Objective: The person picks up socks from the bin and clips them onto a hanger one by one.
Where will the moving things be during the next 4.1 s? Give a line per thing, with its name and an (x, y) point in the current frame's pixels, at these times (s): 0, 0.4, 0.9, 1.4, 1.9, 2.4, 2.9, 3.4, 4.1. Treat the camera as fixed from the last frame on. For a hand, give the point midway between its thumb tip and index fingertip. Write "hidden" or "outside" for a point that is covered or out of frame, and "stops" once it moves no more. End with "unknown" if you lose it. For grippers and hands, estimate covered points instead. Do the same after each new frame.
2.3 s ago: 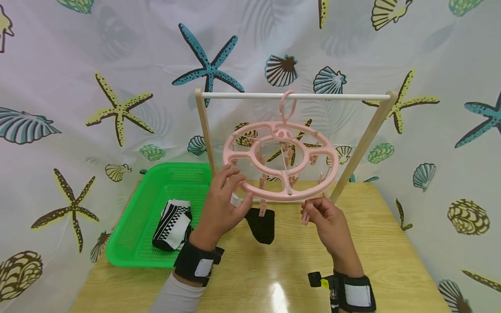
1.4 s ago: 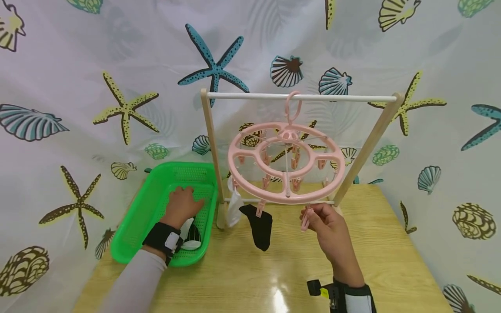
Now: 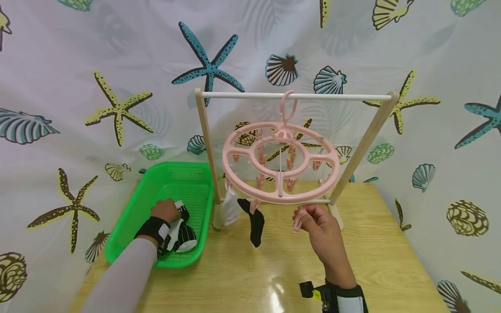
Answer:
black and white checkered sock: (182, 213) (182, 213) (182, 213) (185, 213) (195, 210) (213, 214) (228, 239) (260, 256) (285, 255)
left hand: (181, 211) (180, 209) (179, 209) (189, 201) (195, 201) (214, 211) (242, 237) (260, 247) (285, 240)

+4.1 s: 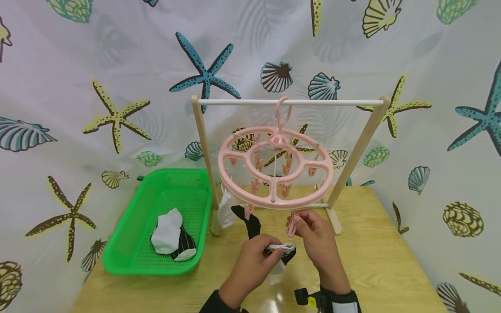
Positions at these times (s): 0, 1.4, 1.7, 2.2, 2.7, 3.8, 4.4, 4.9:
black and white checkered sock: (282, 258) (286, 254) (286, 253) (285, 253) (281, 254) (262, 231) stops
left hand: (283, 244) (288, 230) (287, 229) (286, 229) (276, 224) (280, 205) (279, 202) (274, 199)

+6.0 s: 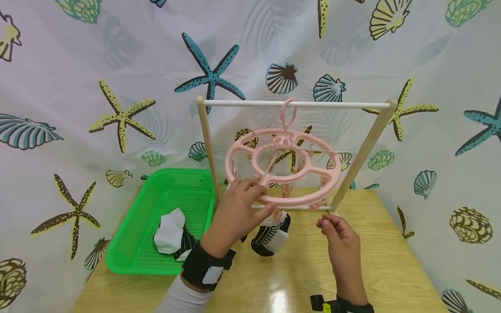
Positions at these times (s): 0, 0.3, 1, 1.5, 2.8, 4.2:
left hand: (271, 198) (269, 198) (261, 196) (257, 194) (252, 195) (240, 182)
right hand: (320, 214) (324, 208) (315, 196) (307, 197) (300, 217) (303, 214)

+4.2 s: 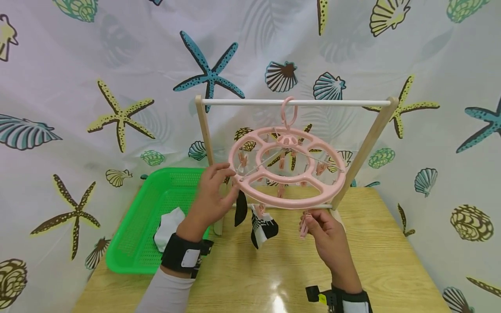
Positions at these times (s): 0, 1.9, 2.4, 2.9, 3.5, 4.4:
white sock: (168, 229) hidden (180, 223) (184, 210) (209, 221) (280, 255)

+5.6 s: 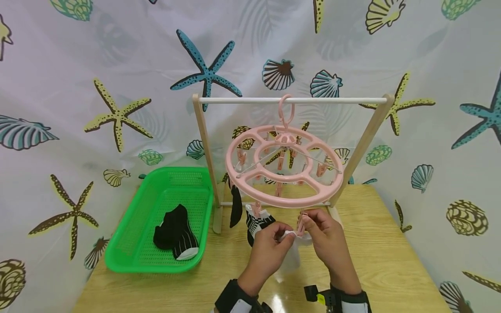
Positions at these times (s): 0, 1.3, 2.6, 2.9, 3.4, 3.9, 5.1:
white sock: (291, 251) (285, 247) (258, 230) stops
left hand: (294, 229) (287, 225) (288, 200) (287, 200) (280, 197) (276, 193) (266, 194)
right hand: (301, 212) (296, 214) (292, 215) (292, 213) (290, 209) (294, 209) (324, 209)

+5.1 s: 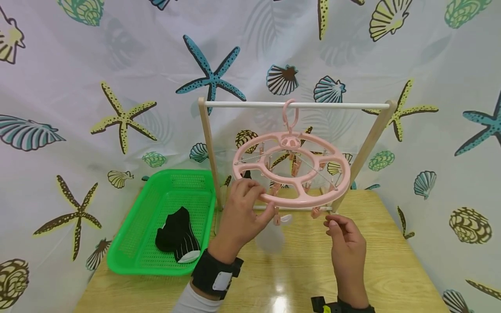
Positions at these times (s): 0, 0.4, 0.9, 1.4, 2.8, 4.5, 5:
left hand: (269, 198) (267, 197) (263, 196) (261, 196) (228, 185) unknown
right hand: (326, 214) (322, 205) (312, 201) (308, 213) (305, 218) stops

